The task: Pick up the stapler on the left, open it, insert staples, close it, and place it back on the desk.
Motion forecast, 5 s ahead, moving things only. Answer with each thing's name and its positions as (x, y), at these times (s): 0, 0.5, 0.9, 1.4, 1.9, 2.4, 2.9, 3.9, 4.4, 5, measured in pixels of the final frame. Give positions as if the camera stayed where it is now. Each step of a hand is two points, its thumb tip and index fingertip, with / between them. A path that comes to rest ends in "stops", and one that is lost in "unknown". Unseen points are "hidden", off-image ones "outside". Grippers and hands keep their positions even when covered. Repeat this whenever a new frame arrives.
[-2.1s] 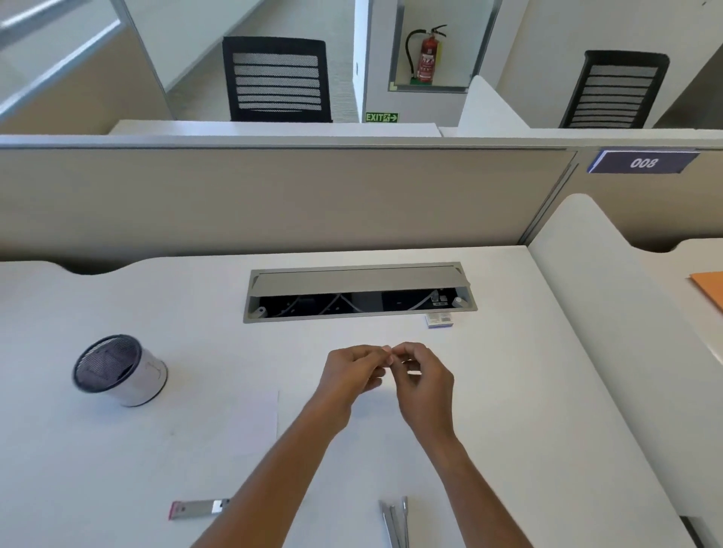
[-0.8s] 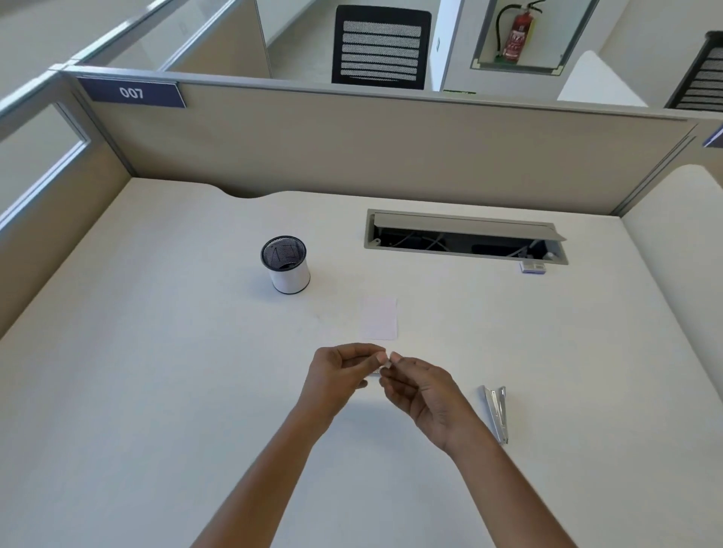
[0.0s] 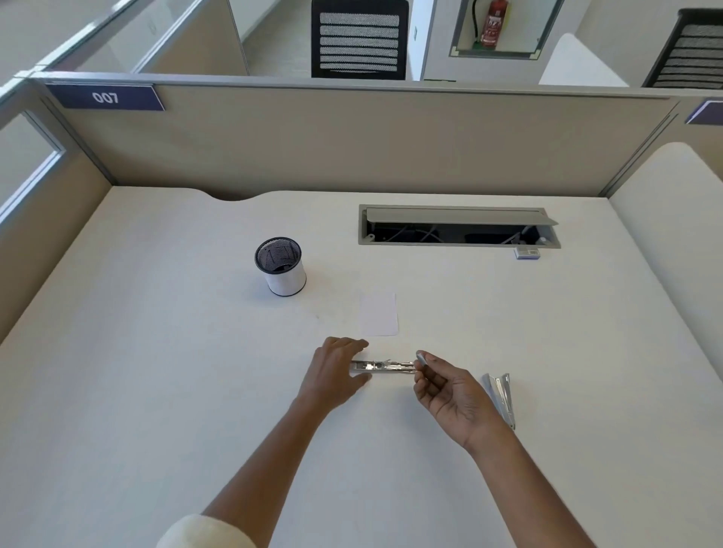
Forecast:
metal stapler with pink tips: (375, 366) (380, 367) (388, 358) (402, 368) (412, 386) (417, 382) (414, 382) (413, 381) (412, 383) (415, 388)
small strip of staples: (420, 357) (431, 356) (435, 349) (422, 328) (423, 334) (427, 340) (428, 344) hidden hidden hidden
left hand: (368, 375)/(365, 344) (378, 368)/(378, 365) (388, 367)/(383, 360) (417, 374)/(409, 358) (404, 362)/(417, 361) (414, 364)/(425, 358) (415, 362)/(427, 356) (418, 361)/(427, 354) (417, 361)/(426, 358) (420, 366)/(432, 363)
right hand: (421, 359)/(413, 356) (431, 357)/(425, 355) (437, 350)/(434, 347) (427, 331)/(420, 326) (433, 335)/(426, 330) (436, 347)/(434, 336) (442, 345)/(436, 339) (437, 344)/(436, 339) (430, 357)/(432, 339) (430, 361)/(432, 356)

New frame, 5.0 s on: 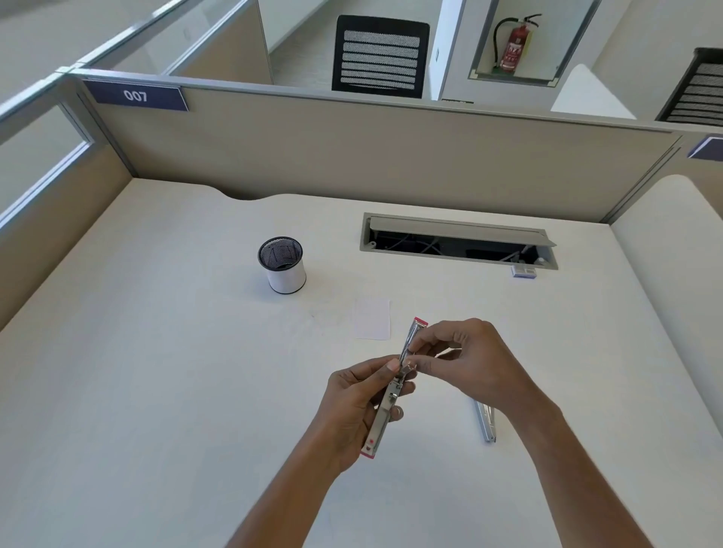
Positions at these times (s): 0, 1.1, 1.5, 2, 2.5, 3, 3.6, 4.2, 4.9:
metal stapler with pink tips: (394, 388) (396, 387) (398, 391) (401, 397) (400, 393) (402, 397) (401, 388) (394, 368) (408, 352)
left hand: (399, 366)/(412, 365) (403, 364)/(416, 364) (405, 367)/(418, 367) (407, 373)/(420, 373) (406, 369)/(417, 369) (407, 372)/(419, 373) (405, 366)/(416, 365) (385, 346)/(389, 334) (402, 354)/(412, 346)
right hand: (409, 361)/(412, 357) (415, 340)/(417, 320) (420, 349)/(420, 325) (428, 334)/(424, 328) (423, 362)/(418, 356) (421, 353)/(415, 348) (409, 368)/(410, 366) (408, 399)/(411, 391) (411, 334)/(409, 321)

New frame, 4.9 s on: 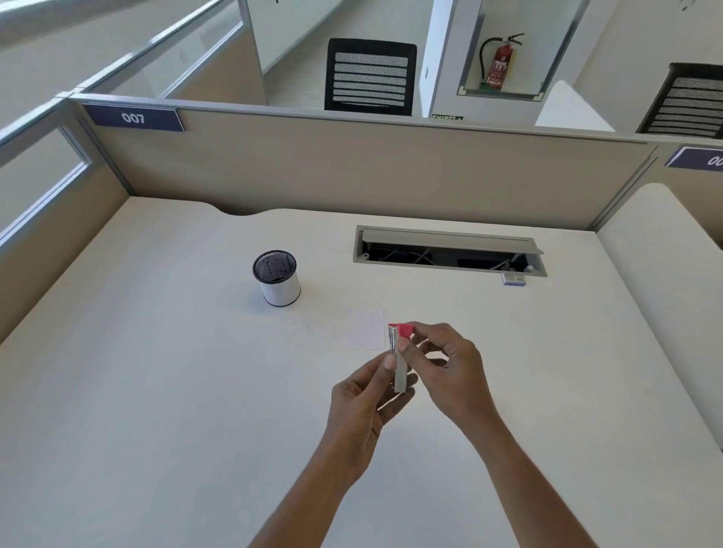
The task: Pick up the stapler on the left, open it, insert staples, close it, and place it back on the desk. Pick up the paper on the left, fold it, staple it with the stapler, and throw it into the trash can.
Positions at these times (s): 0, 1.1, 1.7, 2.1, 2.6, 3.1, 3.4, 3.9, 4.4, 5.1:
metal stapler with pink tips: (399, 359) (408, 363) (391, 382) (374, 384) (370, 392) stops
left hand: (392, 361)/(403, 353) (412, 380)/(414, 364) (382, 374)/(396, 363) (369, 380)/(372, 362) (359, 380)/(369, 377) (359, 382)/(368, 388) (348, 358)/(347, 361) (352, 331)/(348, 320) (361, 331)/(338, 316) (365, 324)/(361, 320)
right hand: (400, 341)/(398, 328) (410, 321)/(391, 335) (376, 349)/(388, 352) (384, 361)/(379, 359) (377, 371)/(373, 373) (378, 373)/(373, 378) (384, 358)/(383, 367) (378, 330)/(387, 331) (375, 337)/(387, 334) (397, 323)/(400, 327)

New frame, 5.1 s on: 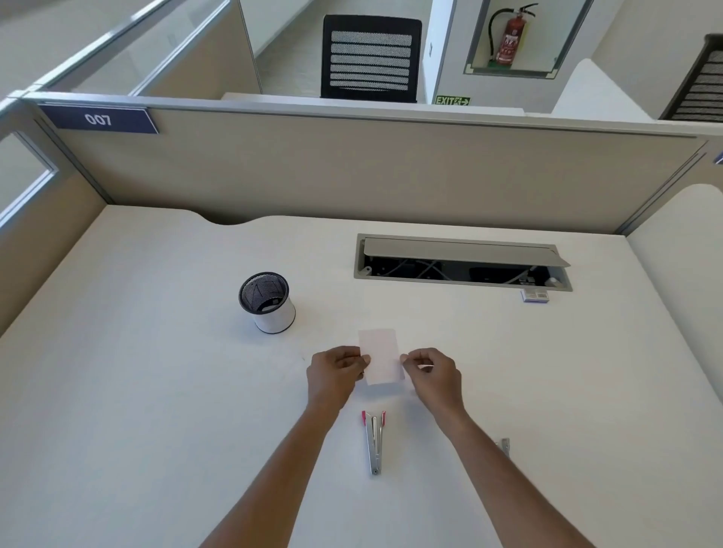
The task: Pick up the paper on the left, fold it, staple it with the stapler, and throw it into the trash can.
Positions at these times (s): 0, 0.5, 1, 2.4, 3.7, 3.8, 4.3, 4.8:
small pale pink paper: (381, 356) (395, 349) (392, 350) (403, 401) (407, 404) (408, 403) (412, 397) (413, 397)
left hand: (369, 360)/(363, 356) (359, 359)/(364, 336) (384, 383)/(386, 368) (398, 412)/(396, 393) (394, 406)/(401, 393) (402, 411)/(404, 393) (409, 424)/(403, 394) (401, 428)/(396, 411)
right hand: (405, 357)/(408, 361) (414, 356)/(418, 354) (426, 377)/(414, 366) (430, 402)/(432, 407) (426, 399)/(417, 393) (426, 399)/(418, 392) (434, 393)/(426, 383) (434, 393)/(428, 387)

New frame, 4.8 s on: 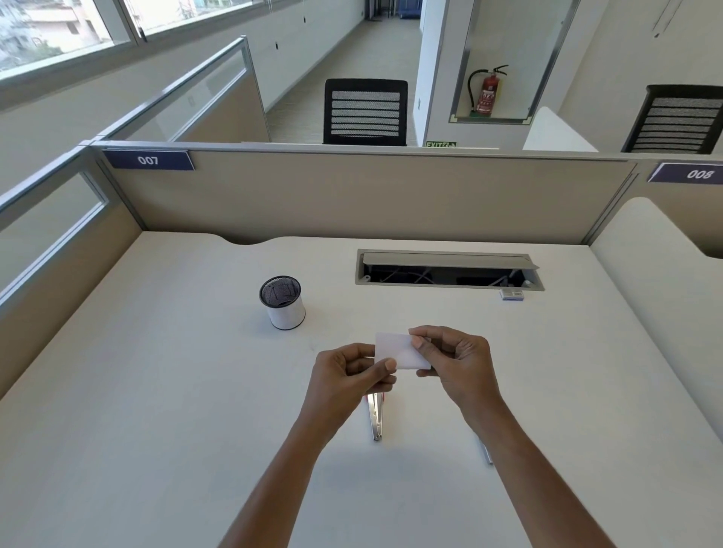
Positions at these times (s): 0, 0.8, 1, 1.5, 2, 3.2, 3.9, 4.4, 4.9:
metal stapler with pink tips: (376, 414) (376, 414) (376, 414) (376, 414) (376, 414) (382, 410) (400, 376) stops
small pale pink paper: (402, 351) (401, 343) (400, 344) (390, 338) (379, 339) (372, 343) (389, 333) (390, 339) (391, 341)
left hand: (392, 364)/(388, 355) (389, 355)/(382, 342) (388, 356)/(383, 345) (376, 351)/(375, 345) (364, 354)/(364, 348) (356, 358)/(356, 354) (373, 348)/(370, 343) (376, 352)/(377, 347) (377, 356)/(377, 350)
right hand: (417, 340)/(411, 333) (395, 359)/(402, 344) (397, 361)/(406, 346) (415, 349)/(418, 345) (418, 349)/(415, 349) (377, 394)/(381, 400) (391, 354)/(380, 354) (383, 338)/(381, 349) (384, 340)/(380, 347)

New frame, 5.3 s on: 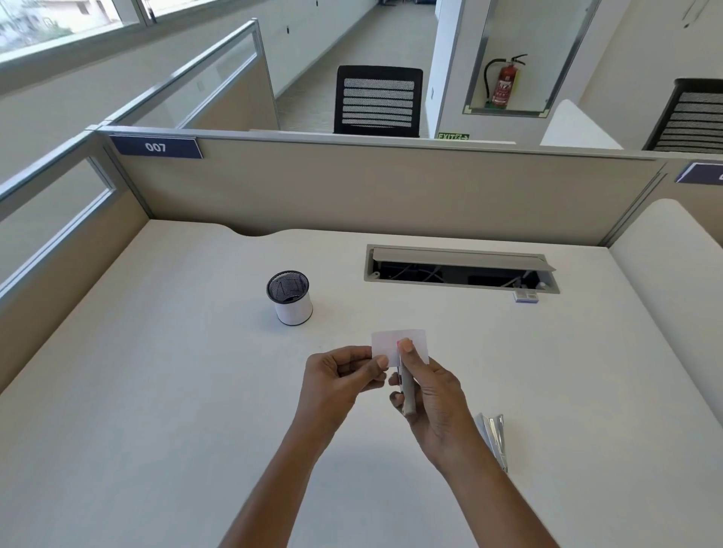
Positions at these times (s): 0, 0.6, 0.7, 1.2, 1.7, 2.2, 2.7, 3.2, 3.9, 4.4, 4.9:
metal stapler with pink tips: (407, 381) (412, 399) (405, 405) (394, 409) (394, 412) (397, 427) stops
small pale pink paper: (400, 347) (380, 337) (379, 339) (380, 343) (381, 343) (403, 342) (410, 338) (437, 324) (422, 308) (425, 318) (428, 329)
left hand: (384, 362)/(384, 355) (361, 352)/(363, 346) (361, 355)/(362, 348) (362, 358)/(362, 352) (361, 356)/(362, 349) (384, 354)/(385, 344) (409, 344)/(414, 341) (404, 331)/(389, 319) (407, 316)/(428, 313) (427, 324)/(430, 313) (417, 330)/(423, 324)
right hand: (397, 345)/(388, 355) (398, 386)/(413, 415) (394, 395)/(405, 417) (388, 401)/(398, 410) (380, 403)/(398, 417) (418, 344)/(409, 355) (423, 350)/(415, 357) (449, 333)/(443, 338) (429, 346)/(442, 309) (448, 324)/(438, 321) (444, 337)/(435, 333)

